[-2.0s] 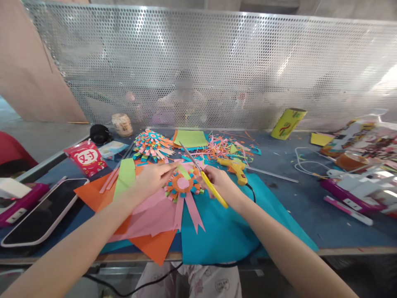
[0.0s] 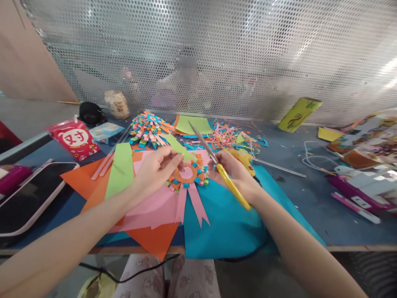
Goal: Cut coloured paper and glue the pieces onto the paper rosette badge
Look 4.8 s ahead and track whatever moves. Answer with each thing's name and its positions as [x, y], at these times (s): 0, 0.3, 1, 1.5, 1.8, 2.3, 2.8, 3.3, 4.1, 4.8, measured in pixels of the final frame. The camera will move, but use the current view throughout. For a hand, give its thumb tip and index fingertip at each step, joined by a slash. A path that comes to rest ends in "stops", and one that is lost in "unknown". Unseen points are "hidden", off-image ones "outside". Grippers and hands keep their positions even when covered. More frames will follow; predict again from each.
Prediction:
yellow and red handled scissors: [219, 166] [211, 174] [211, 174] [210, 174] [211, 174] [211, 174] [210, 175] [209, 176] [217, 154] [210, 152]
small green paper strip: [178, 147] [169, 140] [172, 144] [171, 144] [172, 144] [172, 144] [175, 147] [179, 152] [179, 153] [155, 132]
left hand: [184, 155]/[181, 165] [177, 147]/[174, 158] [179, 150]/[177, 162] [179, 151]/[177, 162] [179, 151]/[177, 162] [180, 152]/[178, 164] [182, 155]/[179, 165] [185, 159]/[183, 170] [183, 160]/[179, 168] [165, 135]/[162, 145]
right hand: [202, 172]/[212, 165] [198, 181]/[210, 178] [197, 180]/[212, 179] [196, 181]/[211, 179] [196, 181]/[212, 179] [196, 182]/[213, 180] [195, 182]/[212, 181] [195, 182]/[212, 182] [205, 153]/[220, 162] [207, 149]/[217, 150]

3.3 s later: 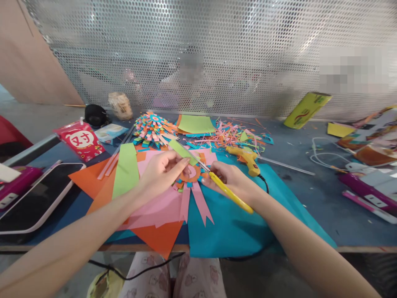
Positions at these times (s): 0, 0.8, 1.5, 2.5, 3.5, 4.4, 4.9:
yellow and red handled scissors: [212, 175] [221, 153] [214, 152] [162, 183] stops
small green paper strip: [182, 151] [182, 152] [161, 133] [141, 122] [157, 130] [164, 135] [147, 126]
left hand: [188, 159]/[186, 170] [186, 159]/[183, 168] [168, 135]/[165, 145] [150, 125]/[156, 138] [165, 135]/[165, 147] [171, 138]/[169, 150] [158, 128]/[156, 143]
right hand: [199, 181]/[215, 181] [209, 152]/[223, 161] [211, 148]/[220, 149] [164, 170]/[162, 158] [206, 144]/[202, 145] [225, 161]/[229, 173] unknown

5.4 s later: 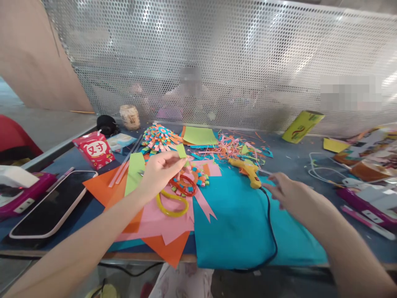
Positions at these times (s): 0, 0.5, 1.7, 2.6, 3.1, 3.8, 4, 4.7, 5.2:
yellow hot glue gun: [249, 169] [250, 167] [239, 169] [244, 170] [246, 159] [252, 176] stops
small green paper strip: [182, 154] [190, 157] [192, 163] [190, 162] [188, 161] [179, 153] [179, 152] [178, 151] [176, 149]
left hand: [188, 160]/[186, 167] [191, 166]/[188, 174] [195, 167]/[193, 169] [193, 166]/[189, 169] [192, 164]/[188, 167] [183, 155]/[179, 160] [182, 155]/[179, 159] [182, 153]/[178, 159] [180, 151]/[176, 157]
right hand: [261, 183]/[265, 186] [243, 170]/[253, 171] [234, 177]/[243, 179] [236, 178]/[244, 179] [239, 171]/[251, 166] [217, 176]/[213, 179] [218, 162]/[210, 166] [203, 170]/[200, 162] [205, 167]/[200, 163]

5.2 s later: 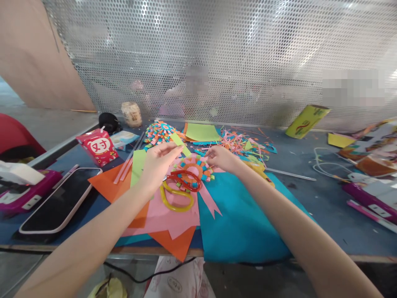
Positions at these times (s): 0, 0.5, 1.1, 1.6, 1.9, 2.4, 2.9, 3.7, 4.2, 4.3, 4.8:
paper rosette badge: [194, 170] [207, 141] [203, 158] [207, 162] [198, 145] [189, 137] [202, 146] [208, 151] [216, 153] [216, 153] [219, 157]
small green paper strip: [181, 145] [188, 152] [190, 155] [200, 152] [242, 134] [228, 148] [225, 152] [228, 158] [226, 160] [226, 160] hidden
left hand: [185, 147]/[180, 153] [193, 156]/[193, 157] [192, 154]/[191, 156] [196, 158]/[196, 155] [188, 150]/[181, 132] [178, 145]/[170, 138] [187, 155]/[178, 143] [192, 157]/[183, 145] [192, 158]/[185, 146] [193, 159]/[185, 146] [196, 162]/[185, 149]
right hand: [209, 163]/[204, 159] [225, 130]/[225, 123] [218, 134]/[212, 134] [199, 148]/[199, 152] [241, 131]/[244, 134] [234, 147]/[235, 151] [232, 150]/[224, 151] [228, 160]/[230, 157] [225, 161]/[231, 153] [225, 162]/[231, 153] [222, 164]/[227, 152]

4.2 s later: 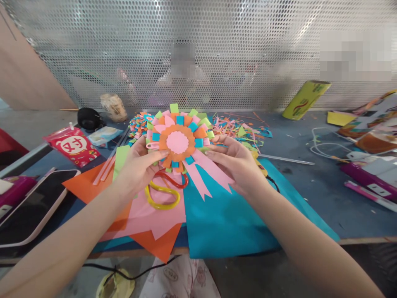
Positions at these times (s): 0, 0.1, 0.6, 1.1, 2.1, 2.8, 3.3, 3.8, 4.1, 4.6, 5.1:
yellow hot glue gun: [260, 166] [260, 166] [260, 166] [260, 166] [260, 166] [260, 166] [250, 158] [246, 154] [255, 131] [226, 144] [224, 144]
paper rosette badge: [177, 142] [178, 142] [182, 147] [182, 146] [169, 136] [181, 154] [168, 139] [167, 138] [168, 139] [170, 143] [170, 143]
small green paper strip: [207, 150] [207, 150] hidden hidden [206, 139] [192, 152] [184, 159] [185, 161] [186, 163] [189, 166] [188, 167]
left hand: [169, 151]/[160, 138] [170, 151]/[161, 137] [173, 154]/[160, 140] [176, 155]/[161, 140] [166, 144]/[147, 124] [167, 139]/[174, 151] [161, 147]/[151, 144] [165, 147]/[152, 140] [166, 148]/[152, 138] stops
right hand: [205, 151]/[214, 141] [204, 152]/[214, 141] [201, 154]/[210, 140] [202, 153]/[209, 142] [205, 153]/[197, 153] [210, 157]/[193, 149] [227, 158]/[208, 158] [236, 158]/[249, 162] [246, 141]/[258, 141] [222, 155]/[236, 157] [225, 156]/[236, 160]

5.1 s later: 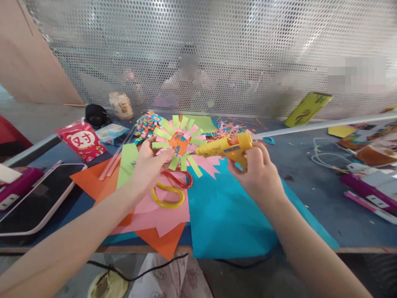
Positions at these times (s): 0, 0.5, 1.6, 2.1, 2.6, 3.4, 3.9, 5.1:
yellow hot glue gun: [233, 147] [234, 149] [229, 150] [240, 146] [252, 156] [259, 162] stops
paper rosette badge: [179, 143] [177, 141] [176, 141] [167, 132] [168, 133] [176, 142] [183, 147] [188, 150]
small green paper strip: [195, 167] [194, 165] [192, 166] [186, 153] [186, 153] [194, 157] [196, 162] [199, 165]
left hand: [178, 150]/[161, 140] [176, 148]/[161, 140] [177, 147]/[159, 139] [169, 140]/[154, 137] [168, 142]/[155, 140] [174, 148]/[164, 148] [181, 152]/[170, 150] [184, 156]/[175, 154]
right hand: [231, 159]/[243, 164] [233, 160]/[243, 166] [233, 161]/[239, 165] [235, 158]/[248, 153] [249, 157]/[258, 157] [214, 182]/[199, 174] [210, 176]/[198, 164] [209, 175]/[204, 161]

